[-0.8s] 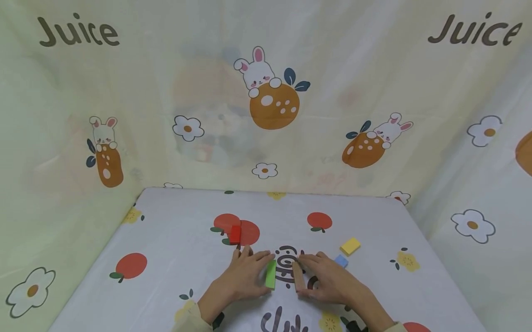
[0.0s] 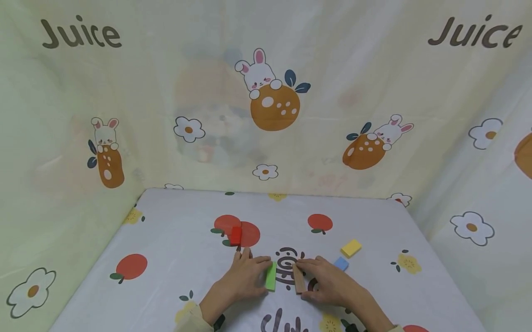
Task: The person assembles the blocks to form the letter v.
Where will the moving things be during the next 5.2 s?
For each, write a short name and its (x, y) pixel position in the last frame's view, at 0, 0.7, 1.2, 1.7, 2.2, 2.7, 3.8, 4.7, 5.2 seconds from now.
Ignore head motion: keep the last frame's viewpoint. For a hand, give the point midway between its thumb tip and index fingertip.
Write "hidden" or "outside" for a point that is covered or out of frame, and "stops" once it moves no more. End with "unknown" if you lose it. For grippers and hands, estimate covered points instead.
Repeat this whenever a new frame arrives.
green block: (271, 276) (271, 276) (273, 276) (278, 274) (280, 274) (280, 273) (280, 273) (276, 265) (276, 267)
left hand: (279, 273) (280, 274) (282, 274) (285, 273) (286, 272) (286, 272) (292, 269) (303, 281) (303, 289)
right hand: (305, 277) (304, 278) (305, 278) (304, 277) (301, 275) (301, 275) (301, 273) (331, 264) (341, 267)

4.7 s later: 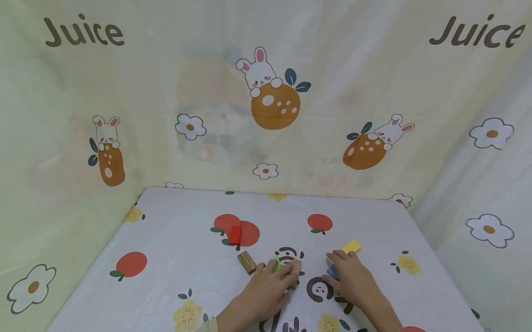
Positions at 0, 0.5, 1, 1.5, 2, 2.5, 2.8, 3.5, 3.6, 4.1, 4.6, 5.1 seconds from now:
blue block: (332, 270) (335, 269) (335, 269) (333, 267) (327, 261) (321, 259) (318, 257) (313, 255) (312, 254) (307, 253) (302, 250) (300, 250)
left hand: (302, 280) (302, 289) stops
right hand: (330, 264) (341, 267) (343, 269) (341, 267) (336, 259) (330, 258) (327, 256) (322, 253) (322, 253) (315, 250) (311, 249) (308, 249)

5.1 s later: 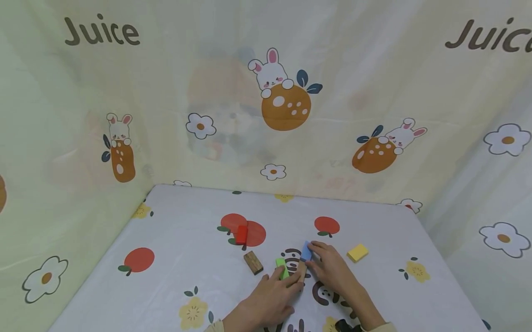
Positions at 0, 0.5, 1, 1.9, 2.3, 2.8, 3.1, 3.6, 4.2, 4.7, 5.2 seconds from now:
right hand: (314, 251) (314, 251) (314, 251) (313, 252) (313, 252) (315, 250) (322, 250) (328, 249) (337, 247) (347, 247) (356, 249)

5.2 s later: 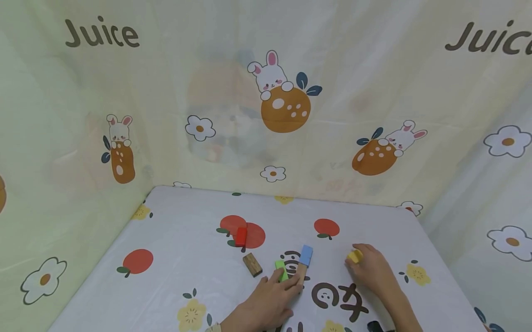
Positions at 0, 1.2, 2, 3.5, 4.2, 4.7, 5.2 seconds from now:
yellow block: (355, 255) (356, 256) (357, 252) (334, 248) (325, 245) (321, 242) (316, 240)
right hand: (356, 252) (364, 254) (366, 253) (343, 247) (334, 245) (330, 244) (326, 241)

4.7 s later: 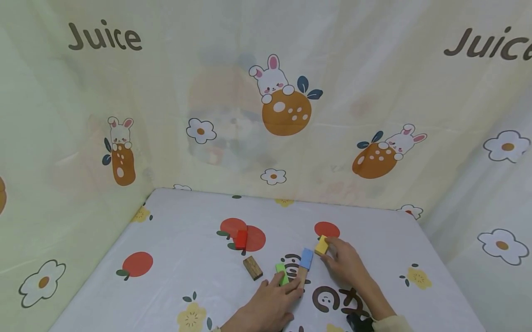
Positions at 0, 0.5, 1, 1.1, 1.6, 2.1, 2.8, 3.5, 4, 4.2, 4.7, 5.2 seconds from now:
yellow block: (322, 245) (317, 243) (315, 241) (315, 241) (314, 241) stops
right hand: (331, 247) (327, 244) (323, 241) (323, 241) (322, 241) (320, 241) stops

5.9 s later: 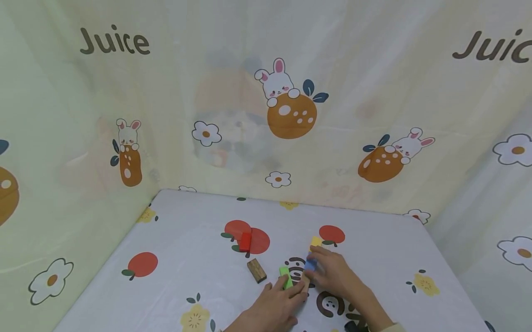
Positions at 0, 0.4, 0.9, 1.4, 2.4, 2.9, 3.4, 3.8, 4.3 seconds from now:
left hand: (312, 305) (313, 305) (313, 305) (312, 305) (313, 302) (302, 284) (276, 268) (266, 269) (264, 270)

